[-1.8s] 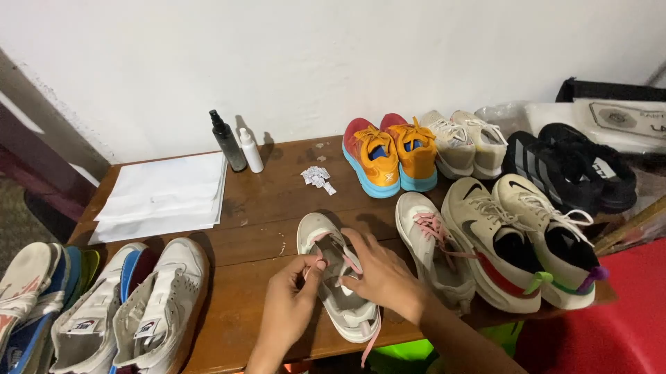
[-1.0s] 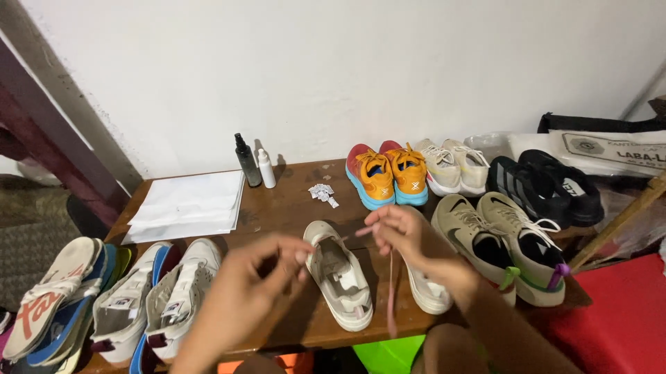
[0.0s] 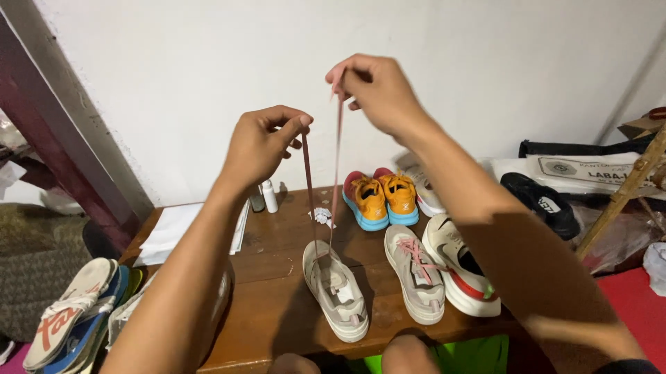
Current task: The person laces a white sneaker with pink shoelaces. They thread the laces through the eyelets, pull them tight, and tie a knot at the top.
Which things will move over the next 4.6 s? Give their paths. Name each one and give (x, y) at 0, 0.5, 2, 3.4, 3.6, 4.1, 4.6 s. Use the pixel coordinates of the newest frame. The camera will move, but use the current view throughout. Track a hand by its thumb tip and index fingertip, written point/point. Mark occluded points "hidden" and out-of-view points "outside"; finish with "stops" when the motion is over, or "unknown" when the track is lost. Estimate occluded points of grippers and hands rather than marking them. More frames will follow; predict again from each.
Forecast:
pink shoelace: (331, 182) (341, 272) (337, 273) stops
left hand: (308, 117)/(310, 128) (306, 220)/(310, 228) (327, 294)/(327, 292) (326, 297)/(322, 300) (326, 298)/(320, 302) (327, 299)/(322, 302) (325, 308)/(327, 304)
right hand: (343, 75)/(329, 83) (367, 199)/(354, 206) (349, 255)/(346, 258) (350, 255)/(347, 256) (349, 254)/(348, 254) (349, 251)/(347, 253) (349, 256)/(345, 257)

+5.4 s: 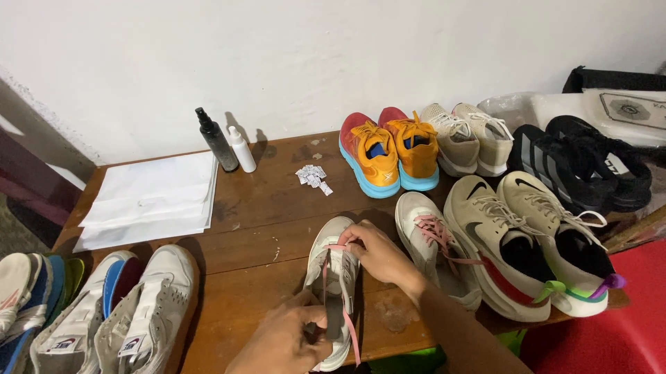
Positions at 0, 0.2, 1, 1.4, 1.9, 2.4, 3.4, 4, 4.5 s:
white sneaker: (332, 291) (333, 290) (324, 293) (326, 304) (330, 335) (330, 335) (330, 335) (324, 295) (322, 286)
pink shoelace: (331, 270) (331, 269) (329, 280) (319, 271) (369, 330) (365, 281) outside (322, 276) (322, 272)
left hand: (323, 347)/(334, 342) (325, 345)/(335, 343) (342, 332)/(344, 329) (307, 309)/(303, 292) outside (306, 300)/(406, 137) unknown
right hand: (353, 245)/(341, 246) (351, 245)/(342, 246) (338, 292)/(339, 272) (340, 328)/(329, 264) (374, 297)/(356, 289) (479, 105)/(407, 80) outside (331, 242)/(323, 241) (336, 250)/(331, 246)

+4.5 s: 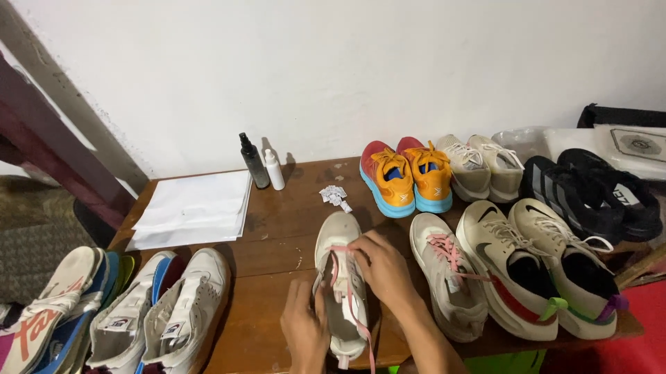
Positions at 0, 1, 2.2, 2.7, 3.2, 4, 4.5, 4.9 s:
white sneaker: (341, 286) (345, 294) (338, 300) (339, 299) (343, 298) (346, 300) stops
pink shoelace: (341, 272) (343, 279) (340, 285) (339, 282) (346, 279) (351, 285) stops
left hand: (318, 287)/(318, 293) (321, 287)/(321, 293) (328, 308)/(321, 314) (328, 309)/(324, 313) (332, 291)/(330, 284) (351, 271)/(349, 263) (342, 262)/(341, 265) (340, 264)/(337, 268)
right hand: (354, 254)/(351, 250) (361, 255)/(376, 244) (355, 255)/(355, 262) (355, 264)/(354, 261) (359, 261)/(358, 262) (362, 258)/(359, 263) (358, 258)/(356, 262) (355, 258)/(354, 260)

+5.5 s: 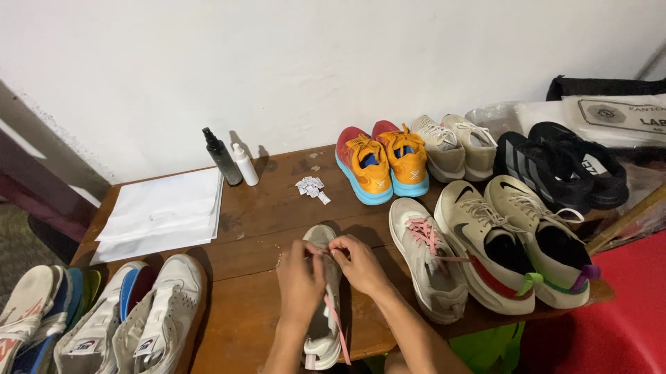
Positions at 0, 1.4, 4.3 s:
white sneaker: (326, 296) (319, 290) (310, 303)
left hand: (315, 255)/(313, 256) (314, 283)/(309, 284) unknown
right hand: (333, 251)/(329, 251) (331, 250)/(328, 253) (327, 311)/(337, 282)

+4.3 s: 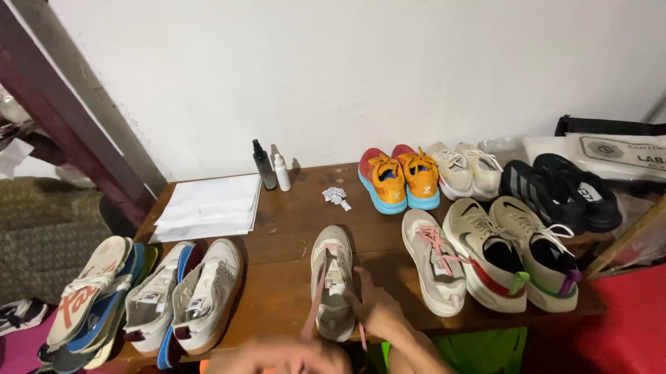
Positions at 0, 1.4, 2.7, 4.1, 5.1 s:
white sneaker: (333, 283) (336, 300) (334, 276) (336, 286) (333, 284)
pink shoelace: hidden (324, 143) (333, 263) (337, 271) (332, 273)
right hand: (346, 293)/(355, 273) (324, 32)/(317, 39) (332, 276)/(350, 268) (343, 247)/(347, 249) (337, 248)/(335, 246)

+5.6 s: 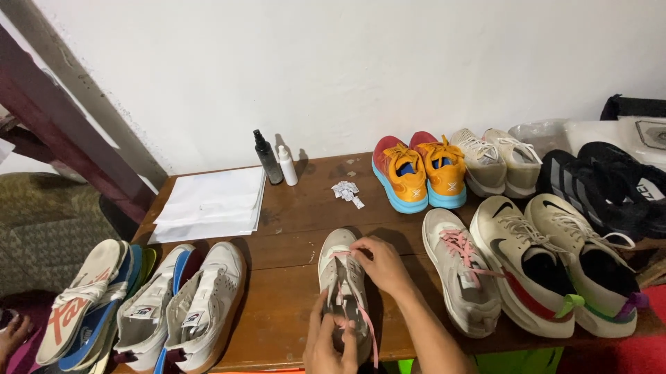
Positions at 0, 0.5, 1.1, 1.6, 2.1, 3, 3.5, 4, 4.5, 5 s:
white sneaker: (342, 295) (350, 297) (351, 294) (351, 256) (351, 246) (348, 250) (345, 257) (344, 258) (345, 259) (364, 248)
pink shoelace: (347, 280) (349, 277) (358, 297) (349, 241) (346, 241) (346, 243) (345, 252) (345, 253) (346, 255) (368, 244)
left hand: (349, 319)/(348, 333) (342, 274)/(341, 276) (352, 263)/(351, 256) (353, 258)/(354, 256) (353, 258)/(351, 250) (353, 262)/(352, 246) (349, 264)/(354, 261) (350, 268)/(351, 265) (350, 267)/(349, 269) (358, 293)/(332, 262)
right hand: (353, 252)/(349, 251) (356, 253)/(355, 255) (357, 253)/(356, 256) (362, 237)/(360, 245) (361, 241)/(359, 244) (363, 239)/(365, 225) (361, 247)/(369, 208) (363, 246)/(368, 209) (364, 245)/(370, 208) (391, 214)/(399, 198)

